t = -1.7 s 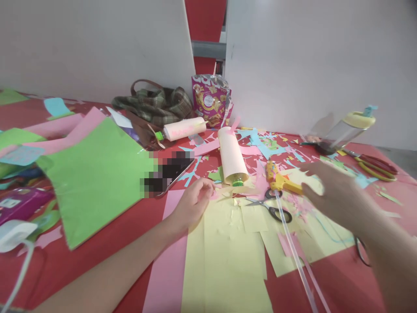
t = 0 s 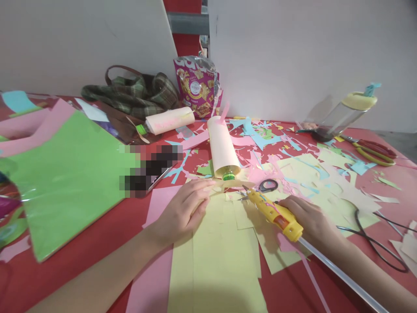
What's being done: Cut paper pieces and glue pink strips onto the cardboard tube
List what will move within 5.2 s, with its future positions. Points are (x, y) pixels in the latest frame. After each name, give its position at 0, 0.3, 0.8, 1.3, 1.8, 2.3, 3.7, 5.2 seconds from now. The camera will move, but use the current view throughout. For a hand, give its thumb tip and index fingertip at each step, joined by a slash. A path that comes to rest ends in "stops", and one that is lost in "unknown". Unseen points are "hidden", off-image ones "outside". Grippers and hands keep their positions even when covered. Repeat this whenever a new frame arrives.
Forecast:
yellow hot glue gun: (276, 215) (275, 215) (274, 214) (277, 221) (282, 216) (282, 212) (299, 194) (289, 175)
left hand: (204, 203)/(216, 198) (204, 203)/(214, 199) (204, 203)/(213, 198) (203, 202)/(210, 201) (204, 202)/(209, 202) (204, 202)/(209, 202) (204, 201)/(210, 201) (208, 203)/(207, 186)
right hand: (281, 216)/(277, 211) (280, 218)/(277, 211) (280, 216)/(278, 211) (287, 217)/(276, 210) (290, 212)/(285, 211) (291, 211)/(289, 212) (309, 201)/(300, 186) (256, 189)/(256, 197)

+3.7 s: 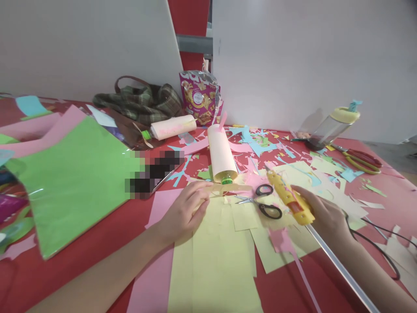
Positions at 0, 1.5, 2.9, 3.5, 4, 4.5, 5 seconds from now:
yellow hot glue gun: (291, 197) (280, 181) stops
left hand: (205, 203)/(210, 203) (208, 205)/(208, 189) (204, 198)/(205, 199) (205, 198)/(205, 199) (204, 199)/(205, 199) (187, 184)/(188, 184) (195, 189)/(194, 191)
right hand: (300, 204)/(292, 190) (252, 192)/(252, 200) (248, 187)/(248, 195) (245, 189)/(243, 189) (242, 187)/(243, 188) (248, 183)/(246, 179) (246, 184)/(245, 183)

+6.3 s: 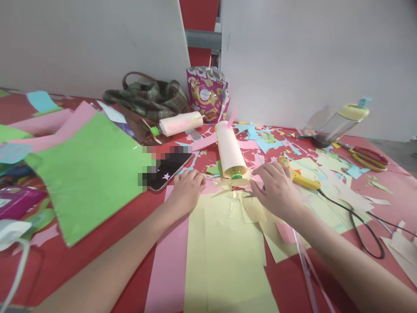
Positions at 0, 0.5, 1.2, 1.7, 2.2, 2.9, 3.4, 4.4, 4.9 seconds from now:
left hand: (205, 184)/(203, 187) (204, 185)/(203, 188) (209, 186)/(210, 189) (222, 204)/(225, 208) (219, 200)/(223, 190) (216, 192)/(216, 190) stops
right hand: (255, 180)/(254, 179) (255, 181)/(255, 182) (250, 190)/(246, 189) (236, 206)/(233, 206) (262, 191)/(260, 197) (262, 187)/(262, 194) (263, 184)/(263, 193) (263, 182)/(260, 182) (257, 185)/(257, 186)

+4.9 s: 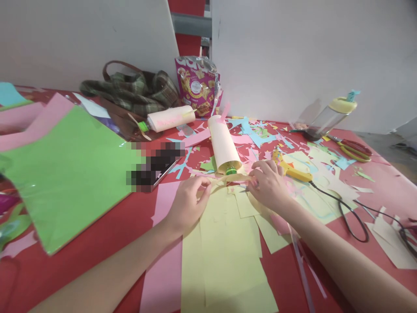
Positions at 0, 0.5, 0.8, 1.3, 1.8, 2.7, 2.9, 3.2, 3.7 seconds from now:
cream paper-covered tube with green cap and pink strips: (224, 144) (224, 144) (224, 144) (222, 142) (223, 133) (214, 125) (211, 123) (206, 119) (214, 125)
narrow yellow paper strip: (231, 178) (230, 178) (231, 176) (224, 170) (224, 170) (152, 133) (135, 125) (109, 112) (142, 129)
left hand: (211, 188)/(211, 189) (209, 188)/(209, 189) (209, 187)/(210, 188) (201, 182)/(206, 183) (197, 180)/(202, 177) unknown
right hand: (252, 180)/(251, 180) (254, 179)/(252, 177) (259, 178)/(254, 172) (226, 156)/(235, 146) (225, 137)/(231, 134) unknown

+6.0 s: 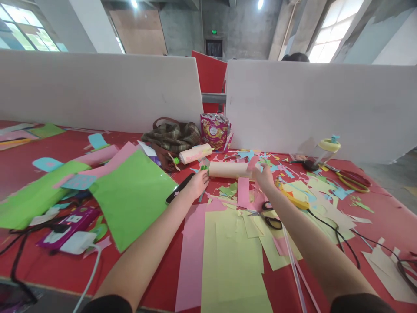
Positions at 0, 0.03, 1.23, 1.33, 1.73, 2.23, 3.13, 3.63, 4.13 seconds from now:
black-handled scissors: (264, 215) (264, 215) (264, 215) (264, 215) (264, 212) (270, 211) (273, 202) (269, 203) (274, 199)
small yellow paper sheet: (238, 250) (238, 250) (237, 246) (236, 243) (236, 243) (230, 240) (228, 235) (230, 227) (233, 234)
large yellow paper sheet: (231, 288) (231, 288) (233, 280) (230, 277) (230, 277) (224, 274) stops
long pink paper sheet: (192, 256) (192, 256) (195, 261) (193, 258) (195, 223) (192, 222) stops
left hand: (208, 170)/(211, 170) (208, 171)/(211, 171) (229, 241)/(228, 212) (228, 235)/(228, 214) (235, 248)/(231, 212) (227, 243)/(228, 213) (216, 211)/(220, 210) (215, 211)/(221, 202) (216, 214)/(220, 209)
right hand: (256, 166)/(259, 163) (255, 166)/(260, 162) (300, 199)/(292, 194) unknown

